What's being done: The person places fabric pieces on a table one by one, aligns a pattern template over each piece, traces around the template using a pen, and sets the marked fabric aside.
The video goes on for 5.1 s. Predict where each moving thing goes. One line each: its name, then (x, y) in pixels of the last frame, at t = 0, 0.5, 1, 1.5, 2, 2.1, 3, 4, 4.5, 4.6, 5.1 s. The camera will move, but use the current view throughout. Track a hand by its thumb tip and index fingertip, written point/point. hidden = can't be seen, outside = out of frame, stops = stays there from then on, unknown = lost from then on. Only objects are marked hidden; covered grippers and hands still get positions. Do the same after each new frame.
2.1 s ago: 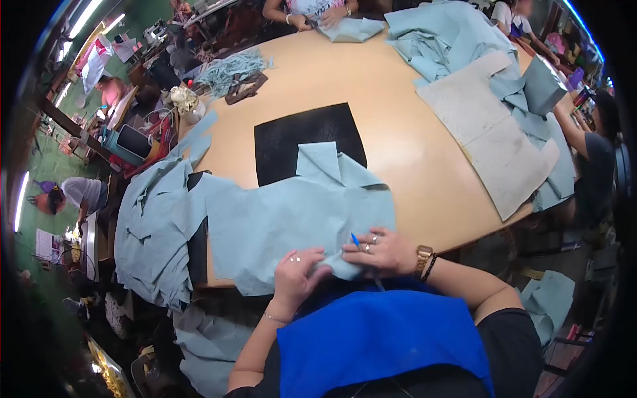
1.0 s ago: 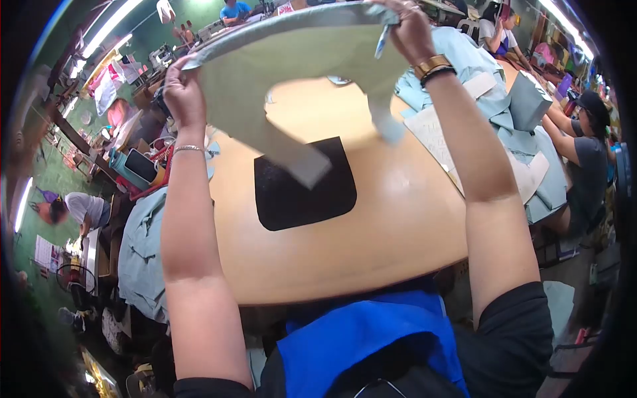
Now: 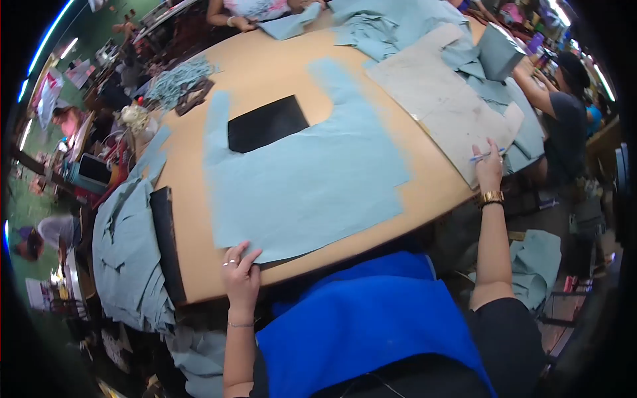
light blue U-shaped fabric piece: (309, 187) (304, 190) (318, 80) stops
U-shaped cardboard pattern template: (450, 101) (448, 99) (358, 108) (301, 175) (305, 184) (306, 185) (310, 185) (303, 190) (299, 191) (302, 189) (307, 190)
blue ballpoint pen: (486, 155) (521, 133) (527, 43) (414, 138) (400, 147) (400, 149) (398, 142) (403, 154) (406, 149) (404, 150) (431, 144)
left hand: (252, 265)/(258, 252) (272, 271)/(258, 259) (255, 160)/(269, 147) (222, 207)/(208, 196) (228, 212)/(211, 202) (228, 212)/(211, 202) (226, 212)/(210, 201) (222, 212)/(210, 202) (222, 213)/(207, 203) (221, 209)/(205, 196) (276, 160)/(268, 139)
right hand: (478, 150)/(489, 139) (505, 119)/(508, 112) (460, 8)/(425, 1) (388, 131)/(384, 115) (382, 152)/(391, 131) (383, 153)/(391, 131) (389, 149)/(391, 134) (391, 152)/(393, 141) (390, 151)/(393, 141) (391, 143)/(395, 137) (420, 124)/(406, 128)

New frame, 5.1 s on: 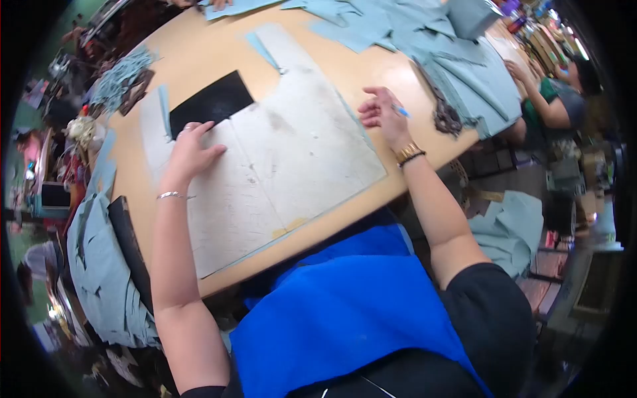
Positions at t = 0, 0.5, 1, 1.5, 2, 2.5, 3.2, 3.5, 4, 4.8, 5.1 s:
blue ballpoint pen: (397, 108) (397, 109) (393, 108) (325, 85) (252, 101) (251, 104) (252, 95) (211, 105) (317, 57) (309, 61) (308, 61)
left hand: (221, 147)/(211, 124) (222, 150)/(214, 131) (223, 151)/(216, 128) (235, 154)/(224, 141) (237, 156)/(222, 140) (228, 159)/(212, 145) (223, 166)/(182, 148) (223, 170)/(178, 150) (220, 170)/(177, 149) unknown
right hand: (382, 87)/(366, 92) (380, 87)/(364, 91) (377, 87)/(362, 93) (299, 88)/(297, 79) (234, 115)/(238, 113) (233, 117)/(236, 115) (234, 107)/(234, 106) (194, 121)/(197, 120) (294, 65)/(295, 66) (286, 72)/(289, 72) (288, 70)/(290, 70)

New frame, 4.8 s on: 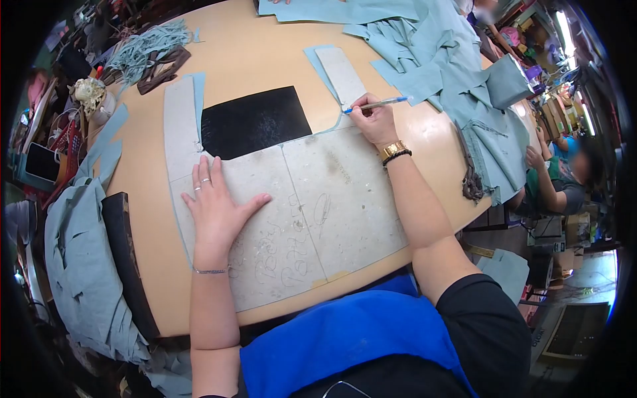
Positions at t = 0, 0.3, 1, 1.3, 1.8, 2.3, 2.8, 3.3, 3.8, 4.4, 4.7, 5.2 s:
U-shaped cardboard pattern template: (301, 211) (301, 211) (298, 209) (300, 209) (300, 209) (297, 210) (292, 216) (292, 216) (292, 216) (292, 216) (313, 223) (340, 213)
blue ballpoint pen: (376, 104) (374, 104) (413, 152) (398, 152) (394, 150) (393, 149) (257, 117) (223, 126) (223, 126) (256, 117) (409, 175) (460, 183)
right hand: (350, 108)/(352, 109) (353, 107)/(353, 107) (392, 143)/(401, 127) (378, 149)/(391, 132) (375, 148)/(388, 132) (376, 149)/(390, 133) (231, 128)/(229, 125) (203, 147)/(208, 145) (205, 147)/(208, 145) (231, 125)/(230, 127) (395, 164)/(398, 153) (439, 169)/(441, 152)

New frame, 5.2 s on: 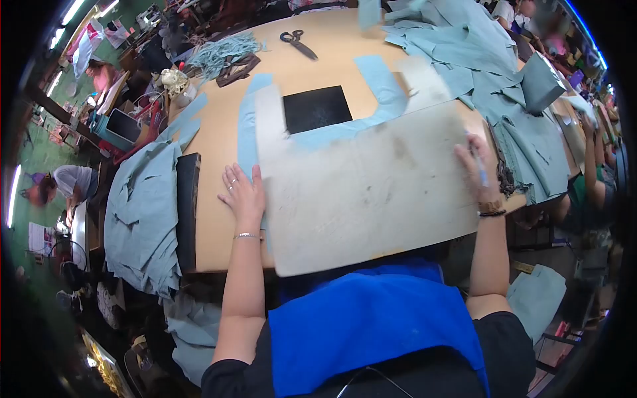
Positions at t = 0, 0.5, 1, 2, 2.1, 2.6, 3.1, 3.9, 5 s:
light blue U-shaped fabric piece: (333, 133) (320, 172) (172, 330) (194, 339) stops
light blue U-shaped fabric piece: hidden hidden hidden hidden hidden (143, 222) (143, 222) (169, 199) (298, 184)
U-shaped cardboard pattern template: (373, 189) (446, 113) (416, 105) (416, 105) (416, 105) (416, 105) (416, 105) (416, 105) (441, 104)
blue ballpoint pen: (479, 164) (483, 155) (416, 172) (417, 173) (416, 172) (414, 175) (413, 175) (414, 174) (508, 141)
left hand: (265, 171)/(233, 164) (227, 168)/(223, 167) (152, 375)/(153, 371) (169, 315)/(163, 315) (171, 304)/(159, 306) (298, 247)/(287, 233) (280, 272)/(273, 259) (226, 157)/(219, 161) (320, 248)/(307, 237)
right hand: (456, 149)/(461, 136) (473, 138)/(480, 124) (400, 167)/(399, 151) (401, 167)/(400, 151) (402, 166)/(401, 152) (402, 169)/(399, 154) (401, 169)/(399, 154) (401, 170)/(402, 155) (498, 122)/(505, 116)

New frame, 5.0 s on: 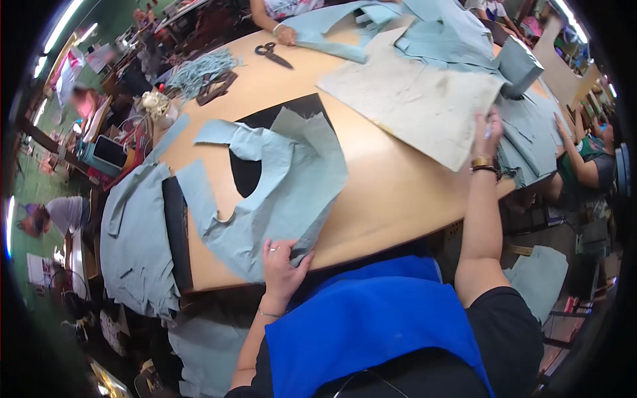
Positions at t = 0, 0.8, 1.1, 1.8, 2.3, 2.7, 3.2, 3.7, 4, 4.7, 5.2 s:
light blue U-shaped fabric piece: (284, 194) (298, 202) (286, 196) (282, 57) (312, 170) (317, 184) (323, 181) (321, 183) (316, 191) (249, 102) (249, 102)
U-shaped cardboard pattern template: (418, 99) (465, 104) (465, 104) (465, 104) (465, 104) (465, 104) (453, 101) (464, 81) (471, 58) (319, 165) (324, 184)
blue ballpoint pen: (489, 127) (386, 170) (449, 92) (406, 63) (416, 185) (504, 160) (514, 156) (553, 102) (577, 69) (461, 130) (422, 159)
left hand: (311, 255)/(297, 245) (250, 280)/(241, 277) (155, 211)/(158, 210) (200, 116)/(198, 107) (261, 237)/(263, 229) (278, 254)/(273, 246) (308, 250)/(306, 241) (306, 249)/(299, 246) (301, 257)/(293, 249) (235, 190)/(224, 181) (244, 202)/(228, 192)
right hand: (477, 110)/(484, 103) (376, 172)/(369, 172) (402, 99)/(399, 88) (388, 55)/(382, 42) (413, 182)/(406, 177) (497, 148)/(510, 143) (502, 136)/(510, 143) (530, 76)/(530, 70) (541, 25)/(533, 9) (420, 120)/(420, 103) (401, 159)/(410, 139)

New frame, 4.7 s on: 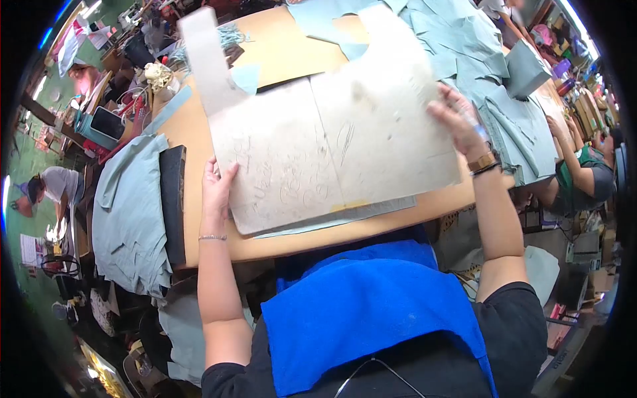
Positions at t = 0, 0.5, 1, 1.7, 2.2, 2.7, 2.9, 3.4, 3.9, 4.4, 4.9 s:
U-shaped cardboard pattern template: (328, 139) (329, 162) (329, 162) (329, 162) (327, 164) (317, 165) (318, 165) (325, 163) (324, 167) (325, 172) (325, 172)
blue ballpoint pen: (470, 119) (426, 146) (425, 144) (430, 142) (431, 147) (436, 146) (436, 146) (430, 127) (378, 104) (337, 105) (339, 106)
left hand: (237, 162)/(224, 153) (244, 177)/(228, 165) (245, 176)/(226, 164) (238, 176)/(225, 162) (236, 176)/(224, 162) (238, 177)/(223, 163) (239, 178)/(223, 164) (300, 128)/(296, 109) (304, 130)/(300, 113) (304, 132)/(299, 120) (303, 131)/(299, 120)
right hand: (431, 105)/(430, 90) (406, 144)/(417, 125) (405, 144)/(416, 126) (413, 141)/(417, 130) (414, 142)/(418, 132) (414, 139)/(417, 130) (413, 140)/(416, 130) (420, 105)/(408, 109) (354, 106)/(353, 103) (319, 110)/(321, 110) (319, 110)/(322, 110)

